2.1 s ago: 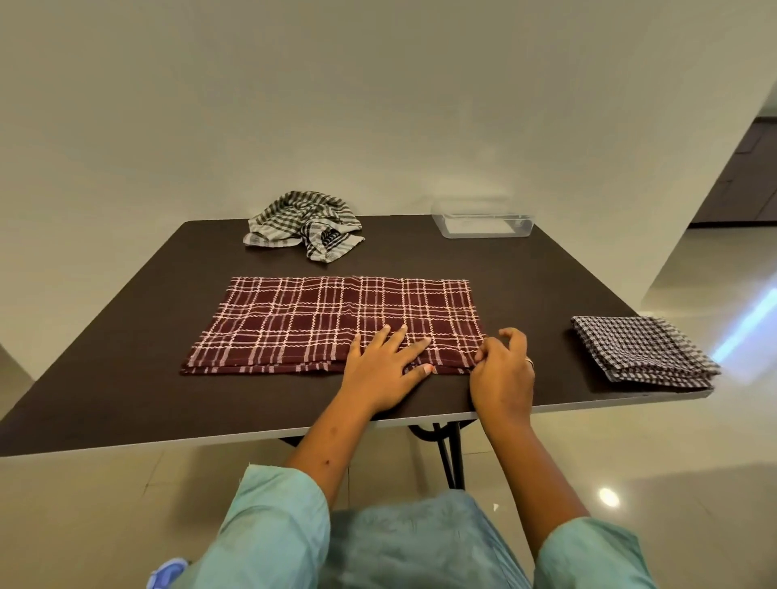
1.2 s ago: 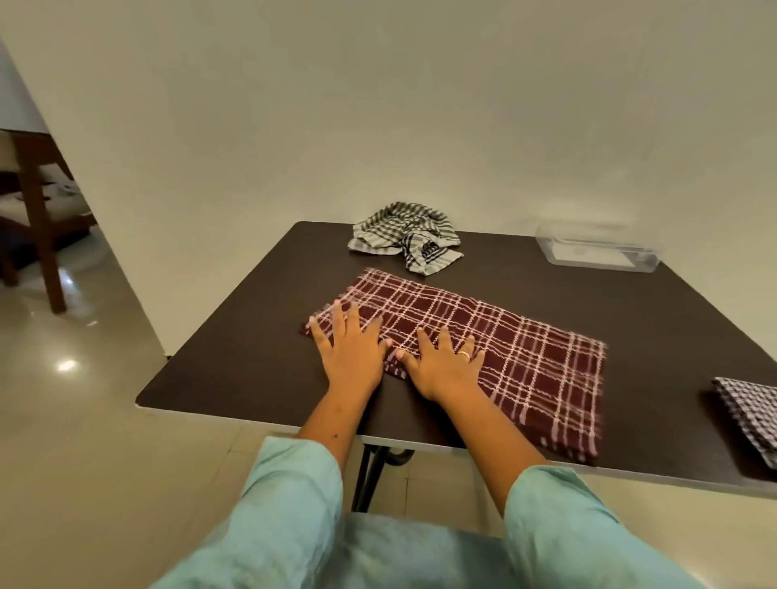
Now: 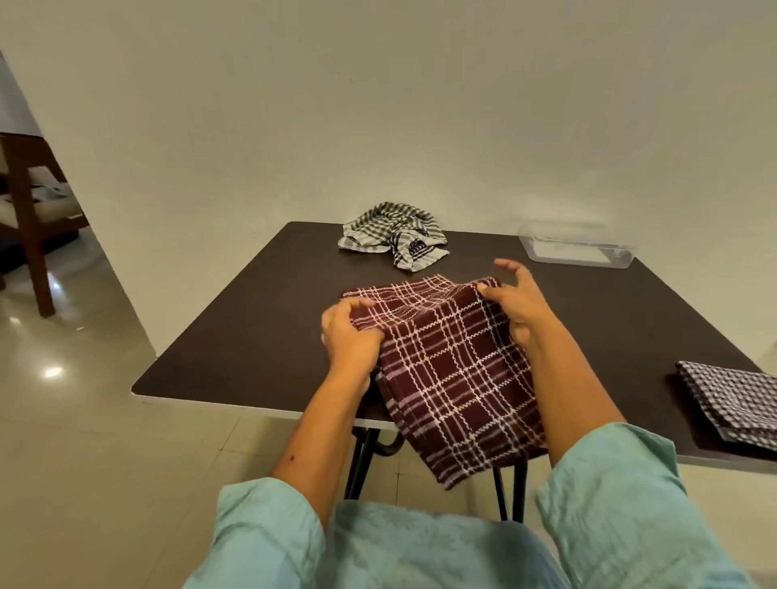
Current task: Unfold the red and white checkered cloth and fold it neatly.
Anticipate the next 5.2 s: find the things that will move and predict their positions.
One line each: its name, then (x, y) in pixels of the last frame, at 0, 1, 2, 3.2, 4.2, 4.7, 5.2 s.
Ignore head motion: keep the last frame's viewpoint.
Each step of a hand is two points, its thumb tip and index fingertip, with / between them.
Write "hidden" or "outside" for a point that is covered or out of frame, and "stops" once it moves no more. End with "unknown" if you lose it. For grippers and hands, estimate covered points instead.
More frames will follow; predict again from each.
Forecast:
dark red and white plaid cloth: (443, 346) (476, 298) (493, 340) (466, 344) (454, 365) (453, 366) (454, 383)
left hand: (381, 333)/(380, 298) (419, 225)/(414, 218) (423, 333)/(427, 322) (378, 322)/(390, 318) (460, 368)/(434, 331) (430, 356)/(415, 319) (428, 368)/(448, 348)
right hand: (478, 290)/(488, 268) (546, 230)/(553, 232) (419, 326)/(416, 329) (448, 370)/(430, 352) (485, 348)/(473, 319) (454, 359)/(473, 325) (450, 363)/(472, 330)

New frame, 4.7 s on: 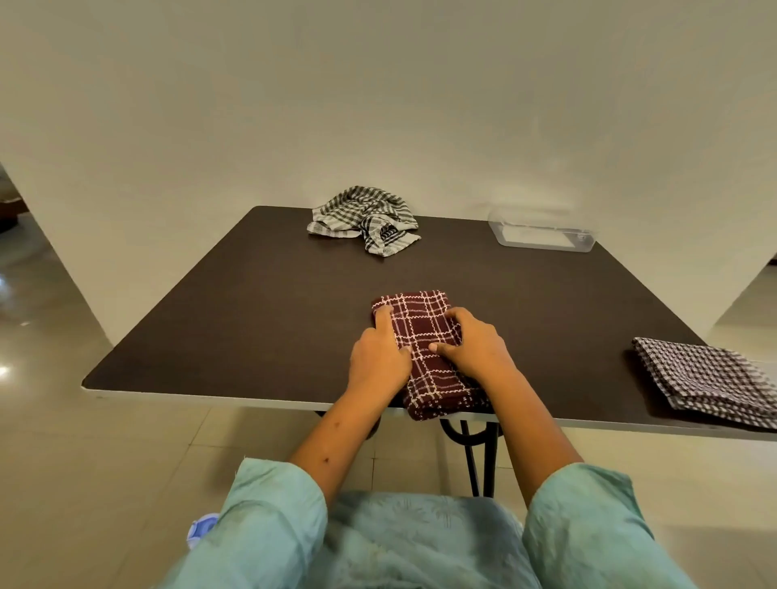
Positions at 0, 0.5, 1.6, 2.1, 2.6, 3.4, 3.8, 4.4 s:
dark red and white plaid cloth: (429, 350) (430, 366) (427, 314) (435, 321) (482, 298) (545, 341) (575, 304) (640, 305)
left hand: (407, 341)/(391, 305) (405, 351)/(424, 332) (407, 283)/(391, 288) (407, 302)/(391, 265) (443, 296)/(435, 276) (510, 355)/(511, 325) (547, 340)/(540, 305) (611, 327)/(602, 299)
right hand: (430, 343)/(448, 309) (426, 346)/(446, 315) (445, 282)/(444, 273) (472, 274)/(464, 286) (490, 309)/(532, 261) (516, 364)/(526, 331) (577, 319)/(568, 299) (638, 327)/(632, 303)

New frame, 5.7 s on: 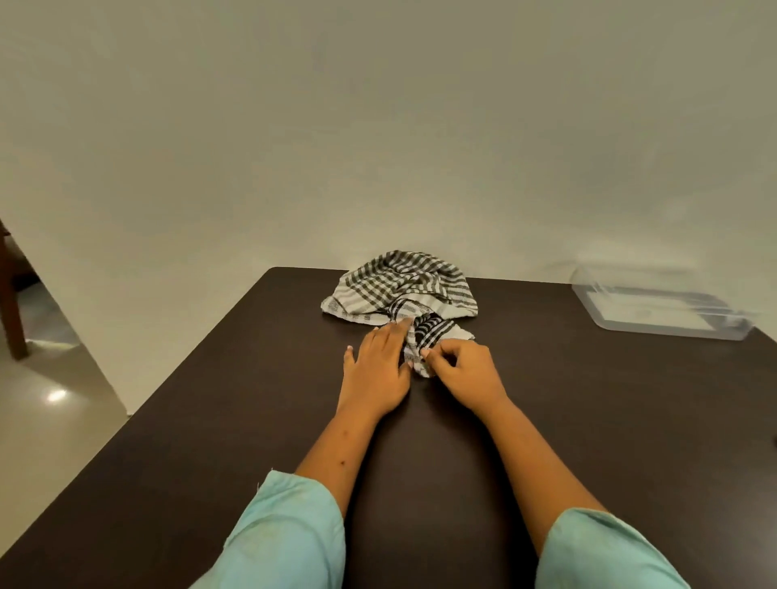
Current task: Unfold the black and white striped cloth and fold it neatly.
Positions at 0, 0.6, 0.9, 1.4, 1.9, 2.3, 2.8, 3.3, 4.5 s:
black and white striped cloth: (427, 333) (415, 400) (420, 407) (382, 364) (384, 363) (391, 361) (377, 414) (423, 466) (513, 522)
green and white checkered cloth: (398, 283) (424, 343) (431, 344) (491, 340) (485, 322) stops
left hand: (409, 359)/(410, 315) (419, 419)/(397, 434) (396, 445)/(377, 461) (346, 439)/(366, 421) (393, 419)/(374, 415) (392, 421)/(375, 419) (391, 487)/(403, 408) (462, 496)/(403, 411) (682, 341)/(692, 310)
right hand: (423, 349)/(433, 371) (412, 386)/(421, 339) (486, 370)/(468, 347) (490, 373)/(464, 336) (451, 330)/(468, 291) (433, 355)/(431, 324) (413, 458)/(415, 390) (440, 419)/(419, 370) (651, 360)/(624, 320)

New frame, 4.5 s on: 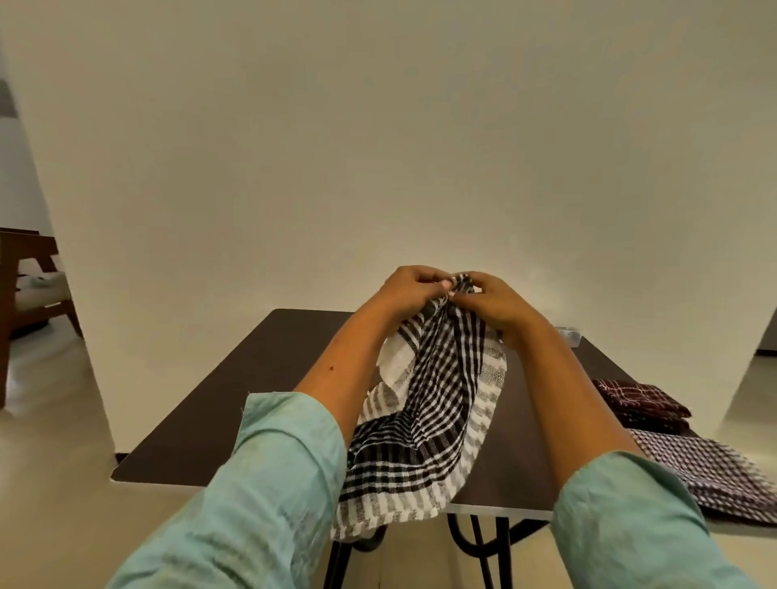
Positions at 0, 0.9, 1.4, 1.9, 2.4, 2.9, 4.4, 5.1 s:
black and white striped cloth: (425, 407) (410, 407) (412, 412) (417, 417) (423, 404) (428, 397) (459, 329) (420, 413)
left hand: (447, 286)/(454, 280) (445, 294)/(435, 280) (428, 306)/(436, 276) (429, 314)/(437, 273) (451, 299)/(447, 286) (448, 344)/(445, 349) (391, 324)/(406, 314) (355, 339)/(357, 324)
right hand: (446, 297)/(443, 289) (453, 300)/(442, 287) (442, 291)/(438, 295) (439, 306)/(427, 294) (460, 291)/(453, 289) (483, 275)/(477, 275) (538, 269)/(520, 256) (484, 342)/(491, 333)

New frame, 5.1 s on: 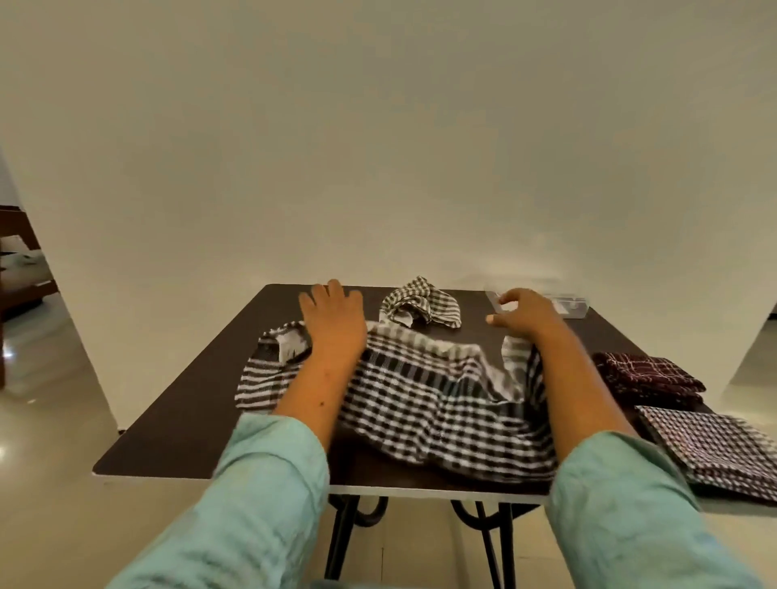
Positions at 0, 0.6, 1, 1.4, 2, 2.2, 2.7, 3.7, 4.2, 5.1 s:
black and white striped cloth: (419, 395) (432, 413) (433, 415) (430, 417) (415, 419) (407, 422) (390, 420) (403, 414) (412, 367) (440, 323)
left hand: (347, 318)/(350, 302) (440, 419)/(413, 381) (373, 375)/(373, 368) (289, 416)/(271, 411) (245, 416)/(221, 390) (269, 398)/(261, 368) (265, 399)/(237, 377) (379, 431)/(338, 387) (366, 319)/(364, 270) (374, 258)/(386, 229)
right hand: (487, 319)/(495, 308) (616, 298)/(616, 287) (388, 355)/(375, 354) (294, 406)/(277, 407) (315, 373)/(301, 340) (298, 383)/(281, 356) (375, 375)/(373, 360) (422, 389)/(432, 395) (453, 279)/(458, 254) (482, 244)/(484, 209)

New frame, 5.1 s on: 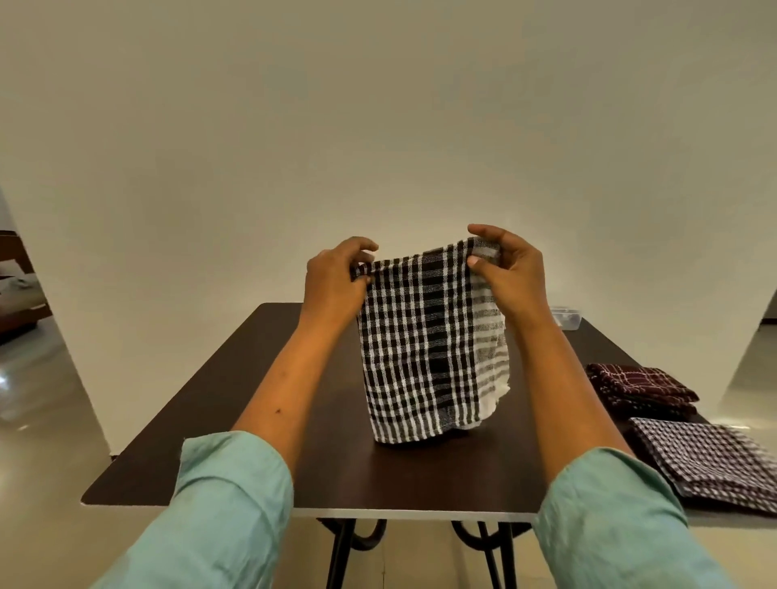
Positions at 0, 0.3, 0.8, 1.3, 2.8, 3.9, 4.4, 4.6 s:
black and white striped cloth: (431, 340) (433, 332) (378, 349) (393, 427) (449, 421) (450, 422) (444, 423) (441, 424)
left hand: (364, 278)/(375, 249) (371, 256)/(373, 250) (378, 224)/(375, 228) (403, 392)/(404, 358) (345, 419)/(353, 402) (341, 426)/(352, 412) (336, 433)/(353, 413) (330, 435)/(343, 409)
right hand: (470, 262)/(469, 228) (466, 269)/(481, 224) (436, 322)/(441, 317) (498, 410)/(505, 399) (379, 412)/(366, 415) (371, 397)/(366, 401) (354, 398)/(347, 400) (335, 424)/(342, 412)

